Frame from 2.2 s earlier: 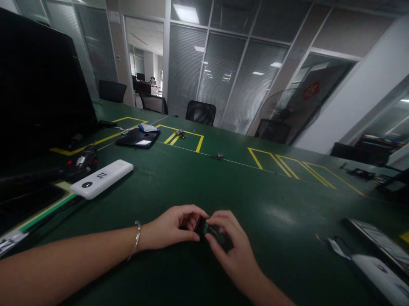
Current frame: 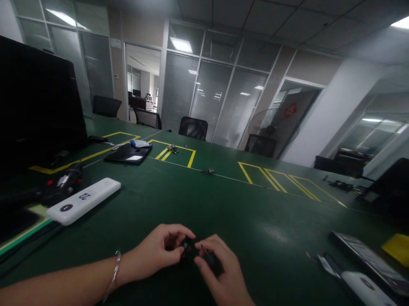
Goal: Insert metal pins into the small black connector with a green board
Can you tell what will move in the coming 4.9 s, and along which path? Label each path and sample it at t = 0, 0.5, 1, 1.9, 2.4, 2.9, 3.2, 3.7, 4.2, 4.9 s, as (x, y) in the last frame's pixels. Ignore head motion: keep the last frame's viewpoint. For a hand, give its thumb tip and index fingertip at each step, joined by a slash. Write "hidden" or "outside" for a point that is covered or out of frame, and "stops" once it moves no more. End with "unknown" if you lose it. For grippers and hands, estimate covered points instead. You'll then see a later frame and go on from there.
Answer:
small black connector with green board: (189, 248) (190, 244) (192, 241) (187, 239) (187, 246) (189, 245) (189, 243) (186, 244) (186, 235) (191, 244)
small screwdriver with dark green handle: (209, 258) (210, 258) (209, 252) (206, 254) (206, 258) (207, 258) (209, 256) (206, 265) (202, 270) (208, 257)
left hand: (186, 255)/(196, 241) (190, 245)/(194, 240) (190, 241)/(195, 239) (189, 245)/(194, 238) (189, 252)/(195, 243) (192, 255)/(197, 247) (193, 250)/(195, 243) (192, 256)/(193, 242) (191, 245)/(193, 232) (190, 245)/(201, 242)
right hand: (201, 258)/(196, 253) (202, 251)/(200, 270) (201, 250)/(197, 257) (201, 252)/(195, 258) (200, 254)/(195, 260) (200, 255)/(194, 262) (202, 251)/(197, 259) (197, 266)/(192, 251) (195, 271)/(188, 251) (202, 252)/(198, 263)

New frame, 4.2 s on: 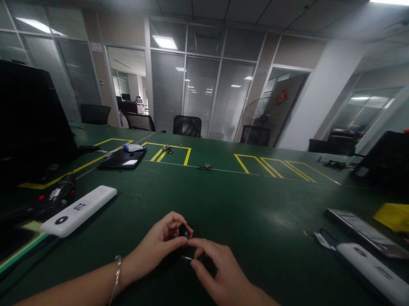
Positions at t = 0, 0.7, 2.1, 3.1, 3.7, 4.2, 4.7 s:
small black connector with green board: (183, 231) (189, 239) (187, 269) (191, 258) (193, 247) (190, 253) (190, 249)
small screwdriver with dark green handle: (201, 262) (207, 249) (211, 245) (203, 254) (209, 251) (206, 256) (203, 259)
left hand: (188, 240)/(189, 227) (187, 240)/(198, 235) (190, 264)/(196, 270) (193, 289)/(191, 258) (191, 268)/(198, 241) (190, 269)/(198, 249) (190, 266)/(200, 246)
right hand: (195, 264)/(187, 246) (200, 245)/(198, 256) (202, 239)/(200, 251) (202, 269)/(193, 253) (200, 257)/(197, 231) (199, 261)/(190, 242) (199, 262)/(188, 238)

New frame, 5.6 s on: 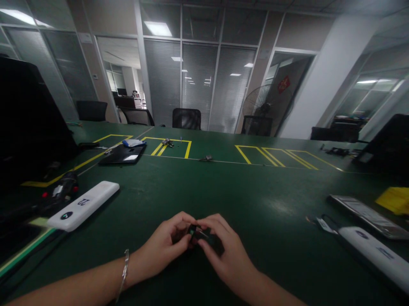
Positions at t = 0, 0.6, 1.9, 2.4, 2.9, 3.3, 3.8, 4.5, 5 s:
small black connector with green board: (193, 233) (191, 226) (191, 223) (194, 230) (186, 222) (189, 226) (190, 230) stops
left hand: (195, 238)/(200, 230) (193, 232)/(201, 219) (191, 221)/(198, 219) (195, 238)/(202, 223) (191, 227)/(191, 214) (192, 231)/(193, 224) stops
right hand: (204, 242)/(196, 226) (206, 232)/(200, 237) (204, 235)/(200, 242) (203, 236)/(198, 240) (203, 234)/(199, 241) stops

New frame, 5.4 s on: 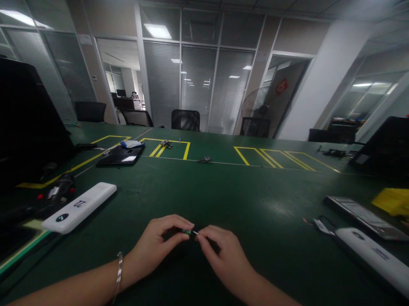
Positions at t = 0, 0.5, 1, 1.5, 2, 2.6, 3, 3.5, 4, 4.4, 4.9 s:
small black connector with green board: (189, 233) (190, 233) (188, 247) (189, 247) (188, 250) (187, 243) (189, 232) (187, 233) (195, 232) (195, 238) (194, 238)
small screwdriver with dark green handle: (209, 241) (210, 241) (212, 234) (213, 234) (211, 236) (212, 235) (207, 239) (204, 244) (216, 236) (214, 243) (207, 248)
left hand: (188, 237)/(194, 231) (191, 234)/(193, 230) (191, 249)/(195, 251) (192, 250)/(199, 248) (192, 264)/(197, 250) (185, 250)/(199, 238) (182, 238)/(191, 223) (182, 237)/(194, 216) (187, 245)/(198, 225) (191, 251)/(204, 228) (191, 252)/(204, 228)
right hand: (200, 238)/(196, 247) (199, 236)/(198, 251) (201, 227)/(197, 238) (202, 228)/(197, 238) (200, 231)/(201, 248) (201, 233)/(197, 237) (203, 247)/(200, 241) (203, 253)/(199, 247) (207, 239)/(211, 242) (206, 244)/(208, 249) (206, 250)/(203, 247)

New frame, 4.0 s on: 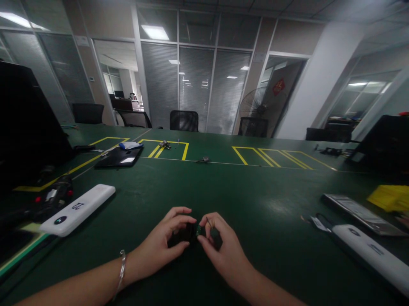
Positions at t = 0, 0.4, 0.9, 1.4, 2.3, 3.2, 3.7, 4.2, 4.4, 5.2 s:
small black connector with green board: (194, 231) (193, 237) (193, 237) (192, 235) (192, 231) (185, 232) (186, 235) (184, 232) (184, 232) (188, 227)
small screwdriver with dark green handle: (215, 235) (212, 241) (205, 246) (205, 246) (210, 239) (206, 247) (203, 250) (199, 255) (199, 254) (208, 242)
left hand: (185, 244)/(197, 224) (189, 250)/(203, 227) (190, 251)/(202, 227) (194, 246)/(202, 229) (189, 239)/(198, 226) (186, 238)/(193, 225) (186, 238)/(192, 227) (186, 235)/(193, 224) stops
right hand: (205, 238)/(209, 241) (204, 243)/(206, 248) (204, 249)/(201, 246) (202, 249)/(197, 241) (203, 239)/(198, 229) (205, 249)/(186, 235) (205, 253)/(185, 233) (205, 260)/(185, 231) (205, 261)/(185, 231) (200, 242)/(190, 224)

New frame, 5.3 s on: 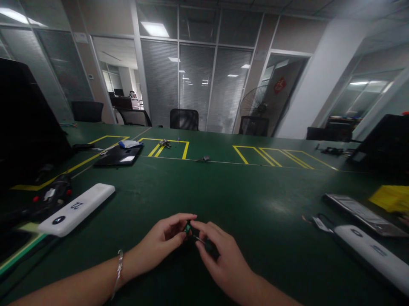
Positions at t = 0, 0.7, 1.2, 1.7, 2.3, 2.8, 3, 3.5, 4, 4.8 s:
small screwdriver with dark green handle: (208, 245) (205, 249) (210, 246) (215, 236) (209, 242) stops
left hand: (189, 236)/(198, 219) (187, 242)/(197, 227) (193, 242)/(198, 223) (189, 238)/(196, 230) (189, 239)/(197, 230) (192, 240)/(198, 235) (191, 240)/(199, 229) (192, 239)/(198, 234) (192, 240)/(198, 231) (190, 232)/(187, 222)
right hand: (201, 246)/(189, 226) (204, 252)/(185, 237) (199, 248)/(191, 228) (204, 230)/(201, 244) (199, 236)/(200, 251) (199, 238)/(198, 250) (200, 236)/(198, 249) (198, 241)/(197, 253) (198, 241)/(196, 253) (199, 238)/(197, 250)

